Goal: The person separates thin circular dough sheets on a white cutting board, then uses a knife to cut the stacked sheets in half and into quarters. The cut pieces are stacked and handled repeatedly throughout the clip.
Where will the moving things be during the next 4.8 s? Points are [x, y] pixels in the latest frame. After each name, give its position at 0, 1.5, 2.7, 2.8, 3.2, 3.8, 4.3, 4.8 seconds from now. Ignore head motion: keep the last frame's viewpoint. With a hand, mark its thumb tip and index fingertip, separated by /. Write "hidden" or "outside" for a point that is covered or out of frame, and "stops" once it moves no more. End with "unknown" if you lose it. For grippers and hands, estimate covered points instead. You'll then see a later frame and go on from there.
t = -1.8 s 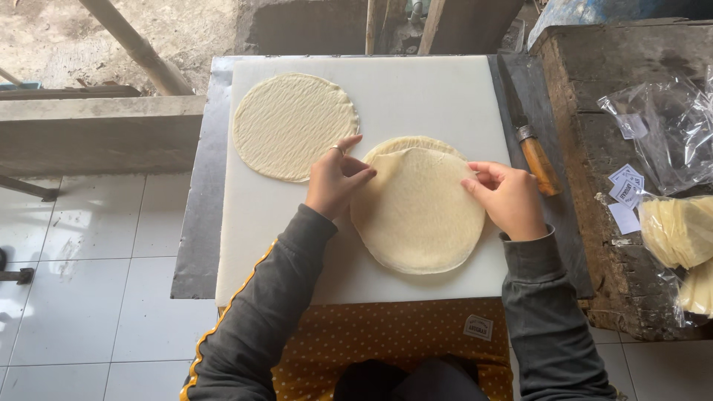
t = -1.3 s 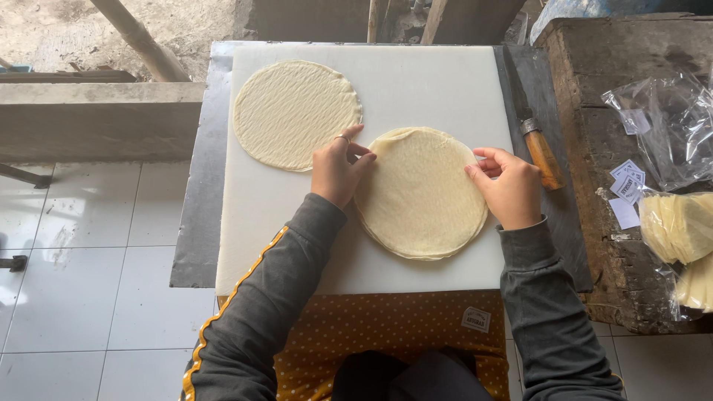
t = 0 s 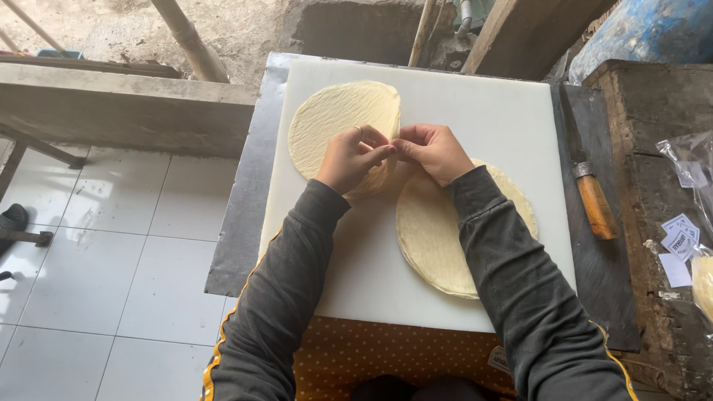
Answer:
thin round dough sheet: [342, 131] [352, 165] [337, 130] [340, 124] [242, 144] [319, 241] [466, 243] [459, 219]
thin stack of textured dough sheets: [342, 134] [370, 163] [415, 127] [422, 116] [483, 92] [338, 138] stops
left hand: [394, 148]/[384, 143] [361, 137]/[363, 136] [344, 121]/[327, 104] [337, 119]/[318, 103] [236, 118]/[211, 110] [303, 213]/[305, 172] [427, 229]/[420, 161] [430, 174]/[421, 131]
right hand: [399, 142]/[390, 140] [395, 149]/[394, 140] [441, 104]/[450, 88] [455, 100]/[466, 85] [514, 84]/[533, 68] [381, 144]/[383, 112] [533, 232]/[526, 216] [518, 194]/[525, 170]

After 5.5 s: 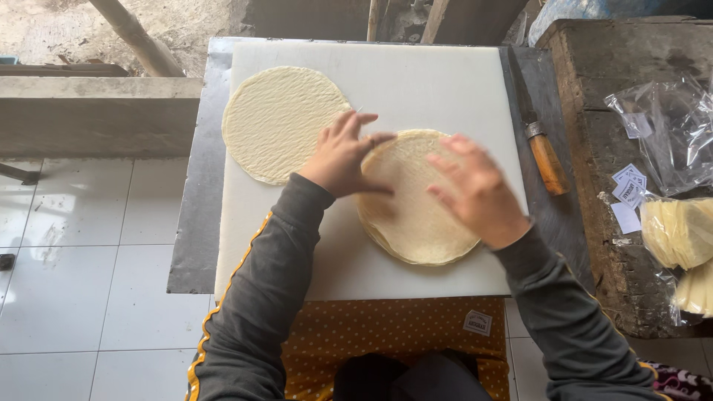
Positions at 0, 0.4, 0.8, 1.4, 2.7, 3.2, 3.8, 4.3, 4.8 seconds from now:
thin stack of textured dough sheets: [287, 124] [287, 124] [287, 124] [283, 122] [282, 120] [296, 127] [305, 148] [253, 111] [270, 121]
thin round dough sheet: hidden hidden hidden hidden hidden hidden [346, 158] [351, 113] [441, 94]
thin round dough sheet: hidden hidden hidden hidden hidden hidden hidden [351, 113] [441, 94]
left hand: [390, 196]/[394, 133] [369, 246]/[394, 154] [383, 240]/[389, 152] [339, 133]/[335, 133] [310, 119]/[308, 116] [329, 120]/[327, 116] [332, 123]/[332, 115] [227, 88]/[216, 86] [225, 115]/[218, 113]
right hand: [427, 192]/[434, 154] [406, 235]/[407, 178] [413, 243]/[423, 180] [365, 120]/[374, 120] [349, 134]/[318, 79] [320, 122]/[334, 102] [335, 117]/[339, 95] [370, 93]/[367, 96] [480, 44]/[475, 39]

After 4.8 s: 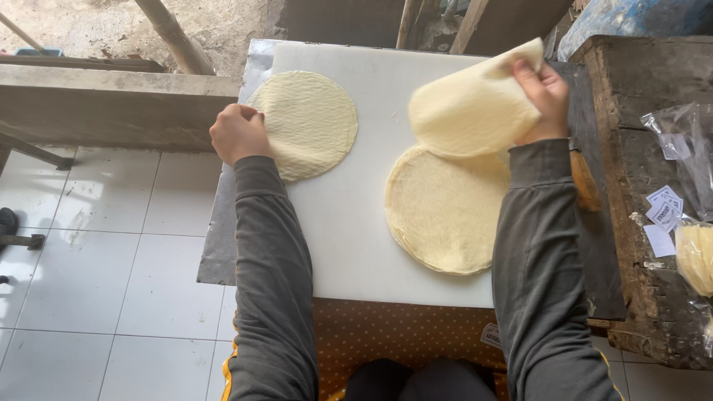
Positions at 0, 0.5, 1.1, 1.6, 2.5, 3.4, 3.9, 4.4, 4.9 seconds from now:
thin round dough sheet: [476, 107] [431, 89] [423, 106] [413, 112] [413, 114] [456, 110] [462, 118] [457, 130] [450, 146]
thin round dough sheet: [476, 107] [435, 88] [426, 105] [411, 110] [411, 112] [464, 106] [473, 112] [468, 124] [439, 140]
left hand: [260, 116]/[253, 114] [359, 109]/[390, 106] [387, 120]/[368, 88] [404, 128]/[407, 119] [404, 129]/[406, 128] [445, 95]/[461, 90] [448, 99]/[468, 89] [447, 99]/[467, 92] [434, 123]/[442, 109]
right hand: [521, 59]/[516, 55] [523, 62]/[510, 47] [459, 114]/[490, 95] [420, 132]/[424, 117] [431, 120]/[434, 120] [479, 112]/[472, 83] [473, 101]/[475, 84] [466, 107]/[467, 91] [458, 119]/[448, 113]

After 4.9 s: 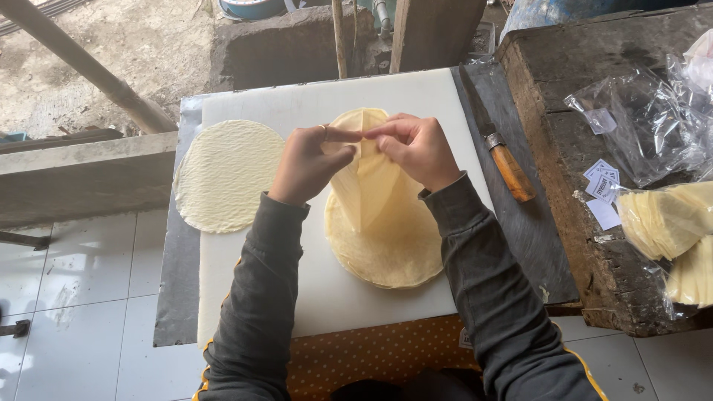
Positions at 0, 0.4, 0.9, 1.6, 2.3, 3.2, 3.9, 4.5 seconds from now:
thin round dough sheet: [377, 167] [371, 150] [370, 158] [370, 157] [375, 170] [379, 140] [415, 228] [420, 223]
thin round dough sheet: [350, 169] [338, 153] [337, 163] [338, 169] [334, 169] [256, 153] [222, 180] [222, 180]
left hand: [353, 150]/[359, 134] [338, 132]/[337, 124] [348, 137]/[342, 133] [345, 137]/[326, 109] [352, 132]/[345, 127] [202, 126]/[186, 128] [398, 190]/[400, 167] [361, 193]/[363, 187]
right hand: [380, 140]/[370, 136] [376, 137]/[379, 126] [375, 140]/[376, 134] [377, 142]/[373, 136] [376, 164]/[363, 150] [428, 120]/[425, 98] [472, 186]/[465, 113] [492, 193]/[496, 182]

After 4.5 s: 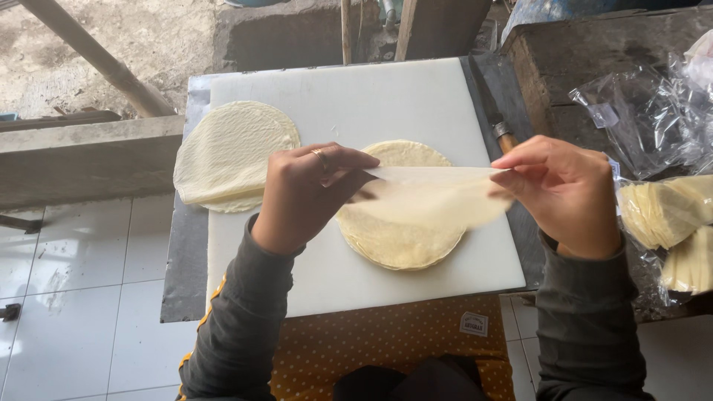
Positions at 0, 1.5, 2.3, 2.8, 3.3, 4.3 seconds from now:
thin round dough sheet: [429, 195] [380, 230] [380, 230] [380, 230] hidden hidden
thin round dough sheet: [234, 155] [232, 154] [335, 218] [413, 230] [406, 214] [404, 206]
left hand: [369, 171]/[371, 166] [297, 156]/[282, 152] [268, 180]/[269, 168] [356, 208]/[335, 178] [356, 175]/[349, 159] [356, 167]/[349, 158]
right hand: [495, 175]/[499, 165] [407, 194]/[405, 172] [394, 202]/[390, 188] [468, 209]/[469, 202] [444, 175]/[450, 172] [443, 167]/[450, 155]

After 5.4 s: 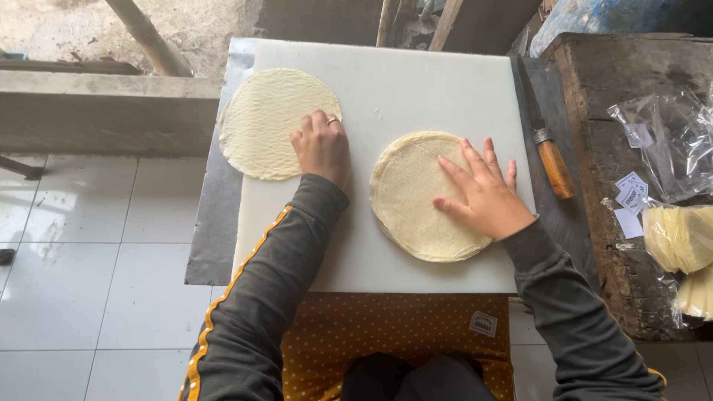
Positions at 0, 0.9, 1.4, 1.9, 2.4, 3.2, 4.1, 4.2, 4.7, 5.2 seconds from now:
thin stack of textured dough sheets: [280, 124] [306, 122] [304, 123] [305, 124] [307, 129] [318, 134] [315, 153] [317, 153] [321, 155] [323, 161]
thin round dough sheet: hidden hidden hidden hidden [347, 137] [363, 128] [366, 159] [372, 156] [367, 158] [372, 153]
left hand: [335, 131]/[332, 122] [345, 132]/[343, 122] [351, 137]/[352, 135] [350, 134]/[349, 136] [338, 136]/[347, 122] [335, 132]/[332, 124] [339, 144]/[348, 137] [336, 139]/[336, 135] [346, 139]/[341, 132] [325, 125]/[320, 119]
right hand: [433, 204]/[439, 160] [361, 128]/[359, 123] [355, 131]/[359, 128] [353, 136]/[358, 133] [368, 134]/[353, 119] [369, 123]/[374, 120] [360, 146]/[354, 136] [364, 141]/[360, 129] [358, 148]/[356, 134] [362, 134]/[363, 123]

